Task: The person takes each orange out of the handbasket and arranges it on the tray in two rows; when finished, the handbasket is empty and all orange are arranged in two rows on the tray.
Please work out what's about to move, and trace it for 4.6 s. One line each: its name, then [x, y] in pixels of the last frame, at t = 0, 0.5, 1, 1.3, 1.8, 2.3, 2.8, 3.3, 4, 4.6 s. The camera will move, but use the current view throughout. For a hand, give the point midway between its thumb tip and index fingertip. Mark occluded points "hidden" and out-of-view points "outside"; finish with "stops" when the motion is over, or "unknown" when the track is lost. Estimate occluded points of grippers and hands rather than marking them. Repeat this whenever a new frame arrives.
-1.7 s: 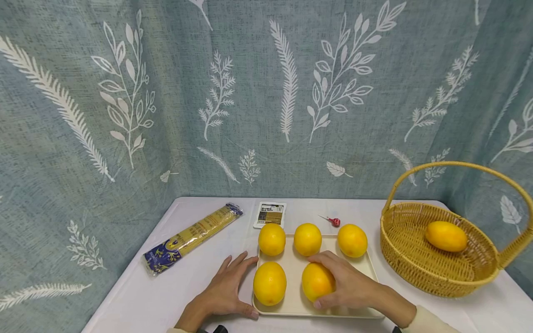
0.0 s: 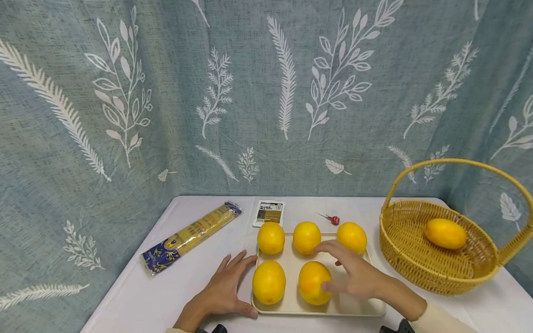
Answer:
orange: [446, 234] [446, 234] [446, 234] [443, 233] [440, 233] [436, 237] [431, 227] [422, 225] [390, 239] hidden
right hand: [303, 263] [349, 229] [391, 211] [413, 209] [417, 218] [412, 229] [413, 217] [401, 217] [367, 233] unknown

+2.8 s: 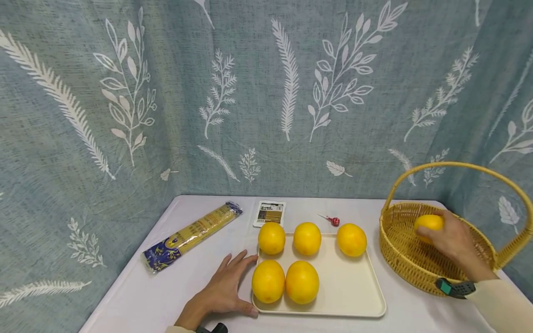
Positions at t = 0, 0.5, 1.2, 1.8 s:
orange: [431, 228] [422, 227] [390, 240] hidden
right hand: [412, 219] [401, 218] [367, 234] unknown

